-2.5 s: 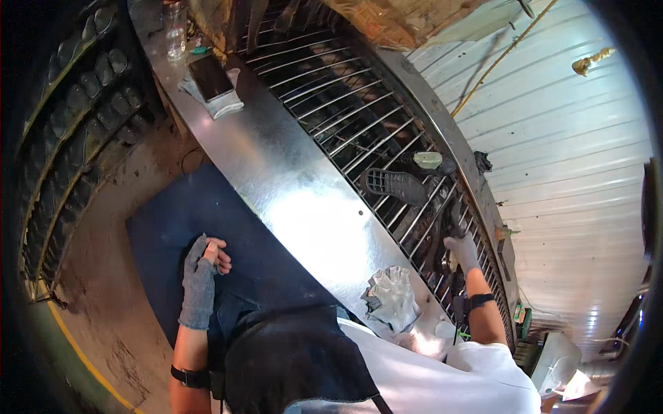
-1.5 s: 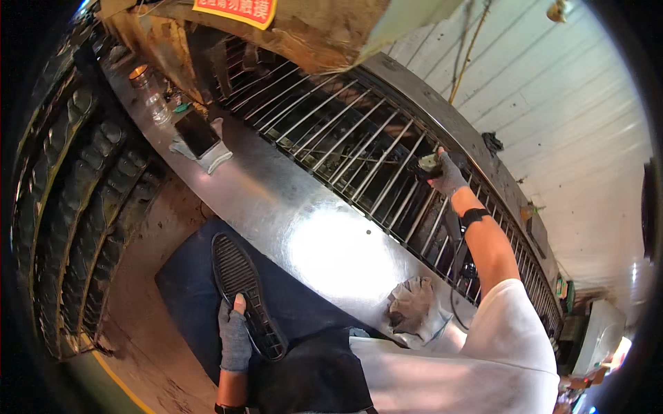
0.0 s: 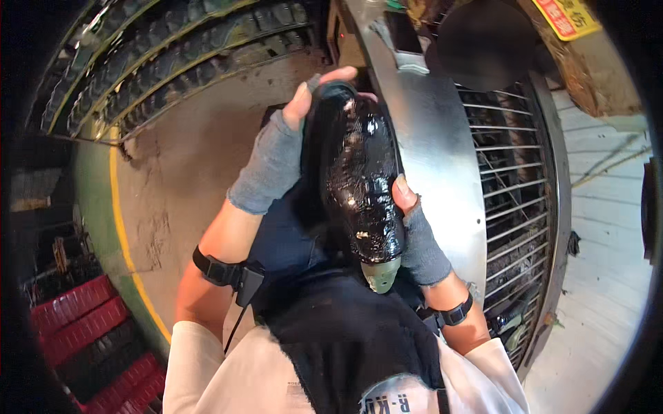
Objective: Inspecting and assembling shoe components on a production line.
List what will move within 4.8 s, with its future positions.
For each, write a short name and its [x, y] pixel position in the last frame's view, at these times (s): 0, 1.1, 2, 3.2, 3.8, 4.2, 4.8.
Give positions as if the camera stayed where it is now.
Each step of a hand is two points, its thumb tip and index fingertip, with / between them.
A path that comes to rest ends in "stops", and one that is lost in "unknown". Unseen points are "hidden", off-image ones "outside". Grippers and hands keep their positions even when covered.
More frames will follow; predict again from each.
black rubber shoe sole: [319, 155] [316, 156] [352, 191] [352, 295] [366, 175] [355, 204] [350, 179]
glossy black shoe upper on a green last: [363, 186] [350, 218] [403, 208] [380, 307] [345, 189] [321, 227] [343, 231]
left hand: [306, 76]/[353, 79] [356, 237]/[358, 129] [382, 179]/[380, 142] [354, 236]/[352, 254] [323, 125]/[364, 152] [265, 161]/[344, 172] [298, 231]/[327, 173]
right hand: [402, 175]/[356, 179] [382, 219]/[341, 228] [405, 233]/[404, 171] [360, 334]/[371, 260] [300, 355]/[317, 305] [363, 255]/[364, 249] [345, 255]/[377, 143]

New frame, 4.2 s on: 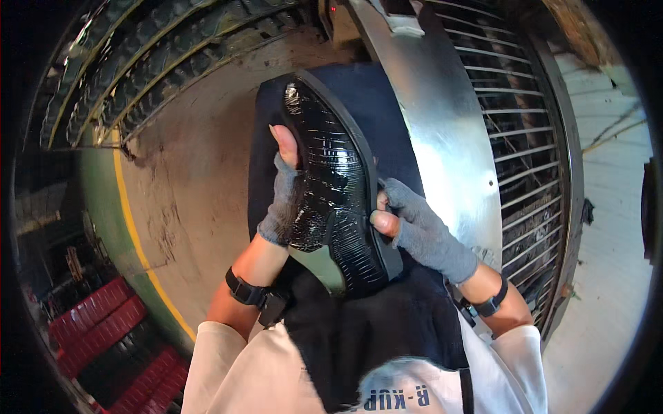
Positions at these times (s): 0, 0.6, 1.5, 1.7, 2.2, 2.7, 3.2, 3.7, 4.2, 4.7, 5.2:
black rubber shoe sole: [368, 176] [385, 140] [337, 201] [336, 203] [309, 125] [383, 118] [527, 242] hidden hidden hidden hidden
glossy black shoe upper on a green last: [329, 191] [350, 183] [377, 195] [364, 188] [337, 125] [406, 120] [536, 245] hidden hidden hidden hidden
left hand: [265, 126]/[349, 133] [297, 182]/[329, 129] [349, 66]/[370, 80] [314, 125]/[320, 95] [316, 142]/[328, 129] [350, 127]/[364, 114] [345, 157]/[351, 155] [262, 162]/[260, 158] [266, 190]/[264, 178] [242, 211]/[246, 199] [154, 206]/[158, 210]
right hand: [376, 218]/[377, 213] [352, 207]/[377, 85] [423, 173]/[378, 181] [389, 213]/[377, 185] [358, 127]/[348, 128] [435, 120]/[402, 120] [518, 251]/[533, 240] [393, 109]/[402, 61] [416, 142]/[414, 113] [426, 145]/[418, 117] [239, 123]/[247, 122]

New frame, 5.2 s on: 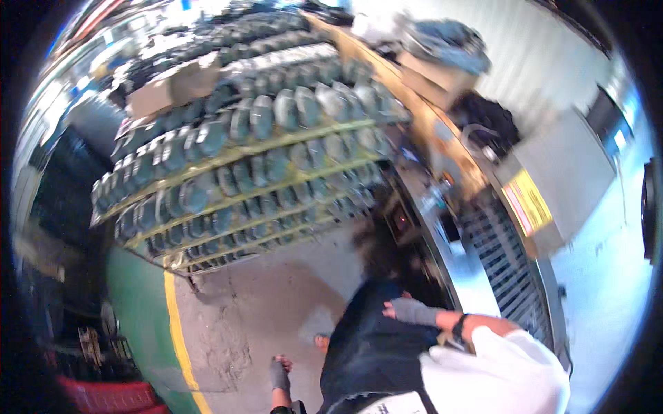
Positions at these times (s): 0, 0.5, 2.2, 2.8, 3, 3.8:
clear glass bottle: [435, 195] [435, 195] [316, 61] outside outside [359, 79]
copper-coloured bottle cap: [446, 179] [446, 179] [254, 309] [255, 284] [255, 280] [251, 261]
left hand: [280, 356]/[284, 359] [286, 389]/[290, 393] [251, 309]/[247, 303] [246, 280]/[259, 278] [242, 279]/[259, 277] [257, 250]/[244, 238]
right hand: [390, 315]/[388, 313] [423, 248]/[429, 243] [328, 151]/[285, 95] [314, 49]/[314, 7] [317, 41]/outside [356, 153]/[322, 102]

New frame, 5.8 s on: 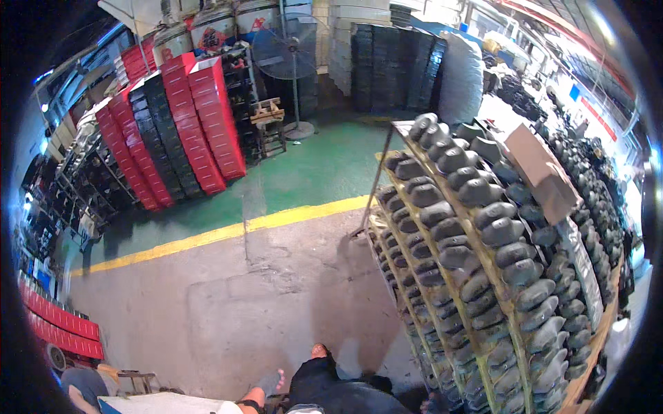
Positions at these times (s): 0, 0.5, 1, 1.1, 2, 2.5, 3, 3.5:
left hand: [280, 375]/[279, 378] [246, 356]/[251, 358] [260, 337]/[265, 342] [258, 305]/[261, 310] [399, 124]/[401, 128] [404, 132]/[407, 139] [405, 132]/[404, 140] [407, 144]/[410, 145]
right hand: [430, 399]/[428, 404] [406, 277]/[404, 279] [399, 259]/[396, 264] [403, 243]/[400, 247] [346, 310]/[341, 308] [481, 279]/[475, 275] [490, 287]/[490, 275] [492, 295]/[496, 291]

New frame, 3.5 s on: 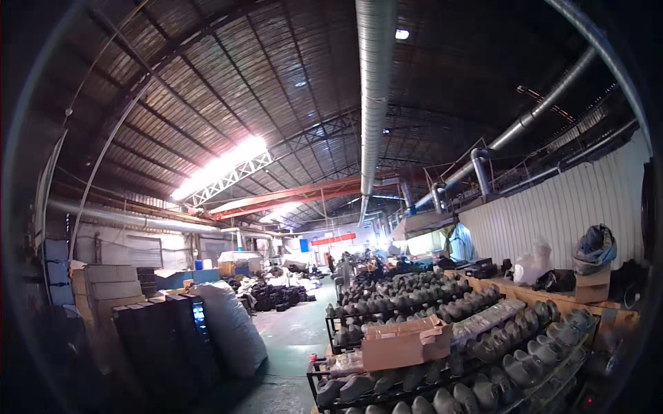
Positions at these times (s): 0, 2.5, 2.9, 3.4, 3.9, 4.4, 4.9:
right hand: [505, 410]/[498, 407] outside outside outside [500, 412]/[486, 412] [503, 408]/[490, 409] [505, 411]/[494, 411]

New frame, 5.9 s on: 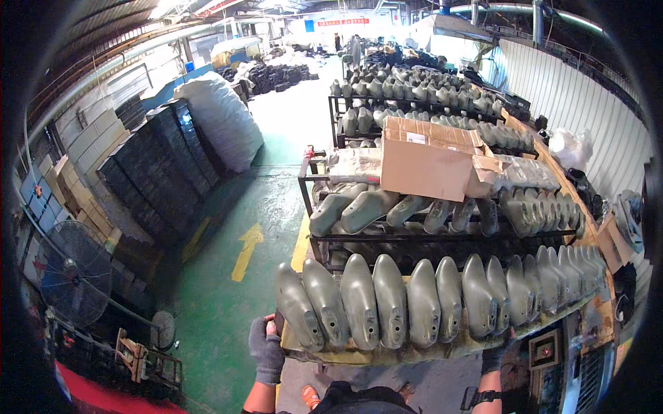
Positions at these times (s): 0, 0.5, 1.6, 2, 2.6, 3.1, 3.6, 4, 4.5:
left hand: [270, 322]/[275, 320] [277, 318]/[279, 311] [277, 306]/[286, 307] [267, 301]/[278, 300] [250, 314]/[255, 325] [270, 323]/[274, 319] [274, 318]/[278, 312] [275, 312]/[285, 310] [276, 311]/[286, 311]
right hand: [513, 329]/[505, 314] [512, 325]/[505, 310] [505, 316]/[494, 305] [495, 313]/[486, 305] [477, 322]/[473, 315] [506, 328]/[498, 315] [508, 325]/[500, 313] [508, 321]/[497, 307] [505, 312]/[493, 301]

